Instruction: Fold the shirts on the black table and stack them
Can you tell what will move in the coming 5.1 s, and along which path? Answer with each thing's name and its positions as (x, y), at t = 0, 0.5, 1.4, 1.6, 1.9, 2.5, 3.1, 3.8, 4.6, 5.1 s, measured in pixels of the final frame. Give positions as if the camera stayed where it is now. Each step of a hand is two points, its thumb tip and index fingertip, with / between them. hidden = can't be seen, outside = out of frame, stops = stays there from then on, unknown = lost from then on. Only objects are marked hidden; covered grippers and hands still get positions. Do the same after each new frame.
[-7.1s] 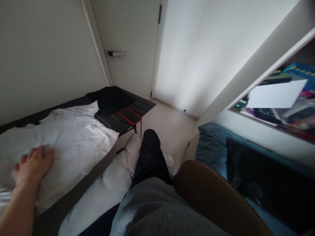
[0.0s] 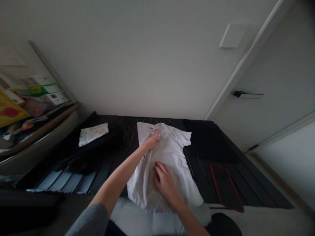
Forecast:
plain white T-shirt: (165, 163) (164, 161) (168, 163) (168, 163) (168, 165) (161, 166) (162, 166) (162, 168) (155, 159) (155, 173)
left hand: (158, 141)/(160, 131) (141, 159)/(139, 158) (157, 205)/(159, 198) (158, 180)/(157, 175) (159, 173)/(157, 159) (155, 171)/(155, 161) (154, 171)/(154, 161) (154, 173)/(153, 161) (138, 214)/(150, 201) (141, 217)/(148, 216)
right hand: (157, 175)/(152, 169) (157, 175)/(152, 169) (185, 144)/(186, 141) (185, 143)/(183, 141) (174, 134)/(171, 130) (149, 145)/(143, 140) (155, 128)/(151, 127) (156, 143)/(157, 142) (170, 227)/(157, 198) (178, 218)/(166, 217)

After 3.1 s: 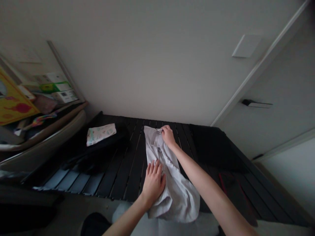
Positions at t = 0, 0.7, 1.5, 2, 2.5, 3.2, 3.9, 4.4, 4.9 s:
plain white T-shirt: (168, 170) (168, 173) (164, 167) (165, 183) (164, 157) (160, 153) (221, 139) (220, 147) (220, 147)
left hand: (164, 175)/(163, 164) (164, 177)/(163, 164) (148, 219)/(161, 207) (156, 224)/(163, 223) (153, 138)/(154, 136) (151, 151)/(152, 142) (214, 145)/(211, 124) (167, 148)/(168, 140) (107, 137)/(107, 131)
right hand: (164, 131)/(159, 129) (165, 146)/(165, 145) (182, 235)/(169, 204) (192, 227)/(179, 225) (176, 139)/(174, 135) (170, 149)/(169, 141) (228, 130)/(228, 124) (194, 148)/(192, 142) (179, 155)/(179, 149)

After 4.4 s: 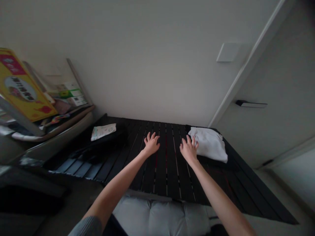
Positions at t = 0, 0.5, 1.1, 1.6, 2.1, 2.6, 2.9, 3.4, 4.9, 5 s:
small white patterned shirt: (103, 131) (101, 131) (123, 132) (145, 152) (152, 161) (149, 161) (156, 158) (149, 153) (154, 159) (156, 160)
left hand: (158, 145)/(160, 137) (107, 134)/(108, 129) (119, 127)/(122, 129) (145, 138)/(147, 141) (142, 149)/(142, 148) (151, 139)/(151, 138) (146, 153)/(144, 154) (131, 136)/(135, 140) (137, 145)/(137, 141) (138, 144)/(137, 139)
right hand: (183, 145)/(182, 140) (170, 152)/(172, 147) (169, 151)/(170, 147) (146, 160)/(147, 150) (171, 149)/(171, 147) (153, 150)/(152, 147) (162, 138)/(157, 135) (178, 129)/(175, 126) (166, 151)/(167, 148) (170, 146)/(172, 142)

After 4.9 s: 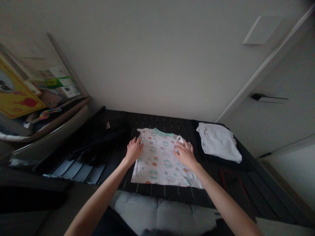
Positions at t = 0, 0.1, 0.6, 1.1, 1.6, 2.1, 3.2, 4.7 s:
small white patterned shirt: (162, 159) (163, 160) (166, 158) (173, 158) (175, 157) (179, 157) (172, 159) (173, 158)
left hand: (142, 144)/(141, 139) (143, 142)/(141, 137) (145, 141)/(148, 136) (166, 138)/(169, 130) (160, 150)/(159, 141) (174, 175)/(174, 174) (170, 172)/(170, 160) (170, 174)/(170, 162)
right hand: (175, 151)/(175, 146) (178, 145)/(179, 140) (177, 142)/(181, 136) (177, 142)/(182, 136) (181, 142)/(182, 135) (185, 141)/(189, 135) (165, 142)/(165, 134) (194, 164)/(195, 165)

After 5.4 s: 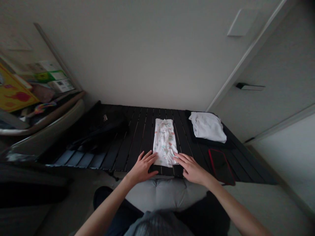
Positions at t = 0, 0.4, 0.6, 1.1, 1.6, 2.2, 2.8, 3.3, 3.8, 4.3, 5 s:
small white patterned shirt: (164, 143) (164, 157) (164, 145) (159, 140) (165, 138) (206, 127) stops
black shirt with white lettering: (106, 121) (106, 121) (106, 121) (106, 121) (106, 121) (106, 121) (104, 123) (132, 132) (157, 144) (160, 146) (164, 159)
left hand: (157, 174)/(159, 157) (152, 172)/(157, 173) (151, 142)/(153, 140) (154, 143)/(153, 135) (152, 139)/(148, 131) (149, 142)/(148, 133) (101, 127)/(102, 124) (129, 129)/(132, 126) (151, 149)/(156, 147) (142, 147)/(146, 144) (131, 156)/(133, 155)
right hand: (185, 170)/(173, 159) (181, 174)/(176, 175) (178, 140)/(174, 139) (168, 143)/(168, 134) (176, 137)/(168, 129) (185, 135)/(186, 128) (178, 140)/(179, 134) (179, 139)/(180, 134) (173, 145)/(171, 138) (176, 140)/(173, 137) (194, 144)/(191, 144)

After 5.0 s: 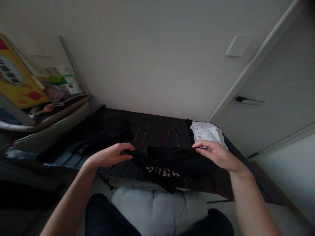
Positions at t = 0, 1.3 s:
black shirt with white lettering: (165, 166) (152, 145)
left hand: (132, 159)/(134, 158) (151, 153)/(148, 151)
right hand: (195, 151)/(192, 151) (172, 151)/(169, 152)

